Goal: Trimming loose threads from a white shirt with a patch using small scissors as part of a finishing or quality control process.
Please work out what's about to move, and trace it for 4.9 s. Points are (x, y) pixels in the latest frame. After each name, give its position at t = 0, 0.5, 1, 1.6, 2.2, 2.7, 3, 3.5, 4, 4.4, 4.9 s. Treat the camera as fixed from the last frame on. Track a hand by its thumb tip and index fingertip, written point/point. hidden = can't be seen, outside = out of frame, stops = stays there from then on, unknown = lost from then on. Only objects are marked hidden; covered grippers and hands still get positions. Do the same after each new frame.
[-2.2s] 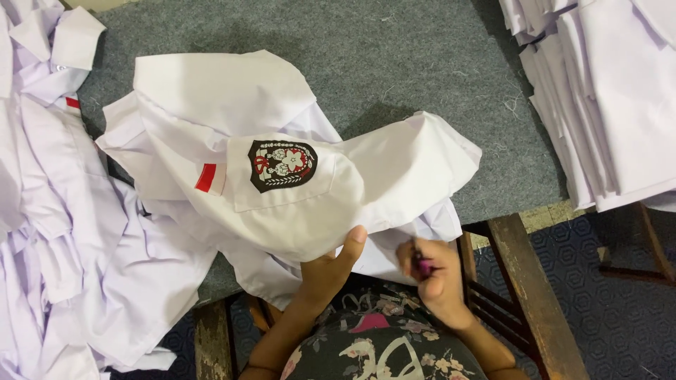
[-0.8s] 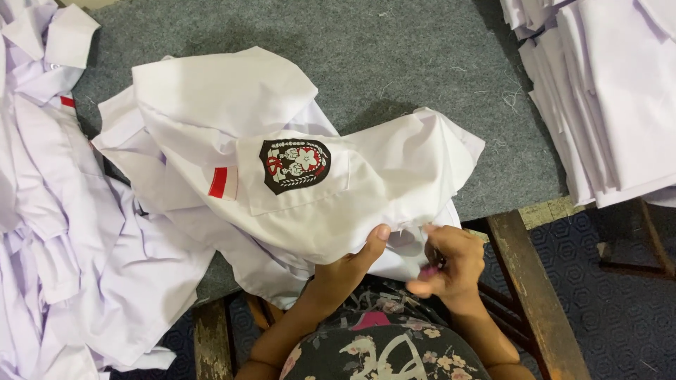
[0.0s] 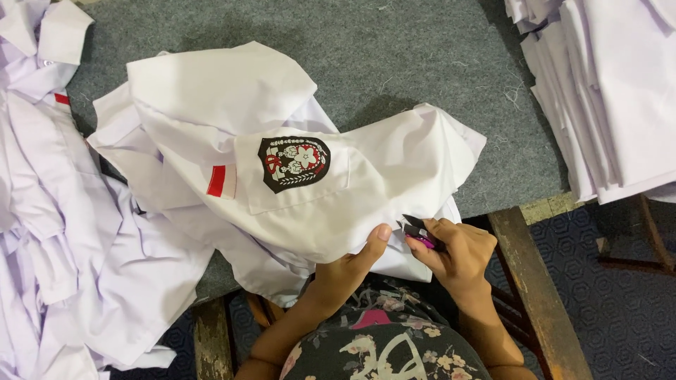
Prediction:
pink and black thread snips: (424, 235) (421, 234) (421, 234) (410, 251) (420, 260) (424, 245) (422, 243) (422, 245) (421, 247) (420, 249) (426, 244)
left hand: (394, 233)/(354, 190) (395, 236)/(351, 191) (393, 235)/(350, 187) (387, 232)/(347, 185) (380, 230)/(338, 184) (381, 231)/(341, 187) (375, 221)/(370, 199) (380, 230)/(358, 195) (383, 234)/(361, 199) (385, 237)/(354, 196) (388, 234)/(352, 196)
right hand: (407, 233)/(427, 218) (413, 233)/(425, 222) (411, 232)/(422, 223) (391, 263)/(404, 213) (400, 269)/(407, 228) (406, 244)/(418, 222) (404, 241)/(415, 221) (402, 247)/(429, 234) (399, 248)/(425, 233) (407, 246)/(419, 226) (408, 251)/(408, 230)

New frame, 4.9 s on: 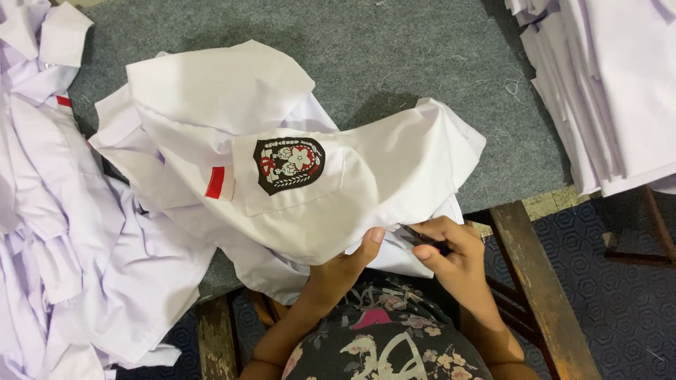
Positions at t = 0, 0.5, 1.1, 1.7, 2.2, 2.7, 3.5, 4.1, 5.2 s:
pink and black thread snips: (428, 241) (421, 243) (414, 242) (436, 255) (415, 253) (423, 260) (424, 234) (426, 238) (420, 265)
left hand: (390, 231)/(353, 193) (382, 234)/(371, 201) (380, 229)/(370, 216) (382, 233)/(353, 196) (391, 226)/(356, 204) (387, 229)/(364, 206) (381, 234)/(363, 211) (378, 232)/(364, 208) (371, 230)/(365, 203)
right hand: (410, 248)/(410, 227) (430, 224)/(419, 260) (420, 227)/(419, 259) (406, 227)/(410, 217) (408, 231)/(406, 224) (395, 257)/(408, 229) (413, 233)/(430, 220) (414, 241)/(426, 223) (421, 290)/(386, 240)

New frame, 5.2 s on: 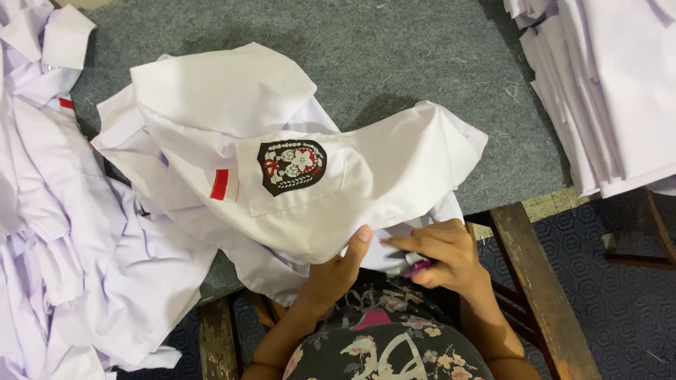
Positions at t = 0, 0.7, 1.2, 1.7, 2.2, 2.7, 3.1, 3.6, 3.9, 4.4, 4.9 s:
pink and black thread snips: (419, 266) (421, 277) (422, 240) (417, 240) (413, 239) (416, 241) (414, 266) (455, 221) (472, 204) (481, 202) (506, 190)
left hand: (371, 231)/(365, 204) (366, 235)/(368, 210) (365, 236)/(363, 210) (366, 239)/(361, 210) (369, 240)/(361, 208) (370, 242)/(359, 209) (372, 244)/(360, 208) (289, 210)/(277, 179) (277, 218)/(280, 195) (271, 217)/(274, 193) (286, 229)/(281, 203)
right hand: (420, 290)/(386, 241) (392, 299)/(388, 254) (414, 242)/(422, 220) (413, 240)/(416, 221) (416, 239)/(414, 225) (414, 243)/(415, 227) (398, 275)/(400, 225) (427, 218)/(445, 228) (430, 195)/(459, 205) (439, 187)/(464, 203) (461, 172)/(491, 191)

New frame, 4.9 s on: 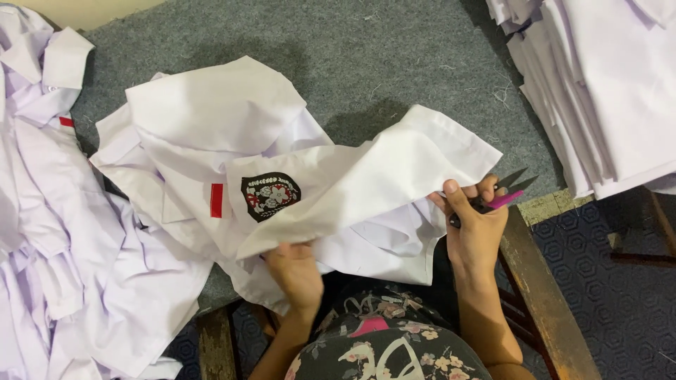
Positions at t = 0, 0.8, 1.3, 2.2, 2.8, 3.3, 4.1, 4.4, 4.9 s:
white shirt with crest patch: (285, 188) (285, 190) (285, 188) (285, 188) (285, 187) (285, 186) (297, 174) (281, 189) (285, 192)
pink and black thread snips: (496, 196) (483, 201) (476, 208) (482, 218) (482, 213) (475, 209) (600, 174) (597, 143) (426, 59)
left hand: (280, 240)/(276, 214) (370, 238)/(352, 204) (360, 231)/(355, 200) (360, 236)/(375, 242) (364, 238)/(368, 232) (356, 232)/(335, 197) (175, 258)/(150, 227) (221, 205)/(153, 184) (182, 200)/(136, 188)
right hand: (452, 179)/(482, 198) (447, 197)/(471, 203) (429, 208)/(462, 213) (430, 226)/(465, 227) (430, 215)/(466, 220) (426, 209)/(461, 215) (558, 136)/(580, 170) (563, 120)/(574, 140) (414, 68)/(428, 46)

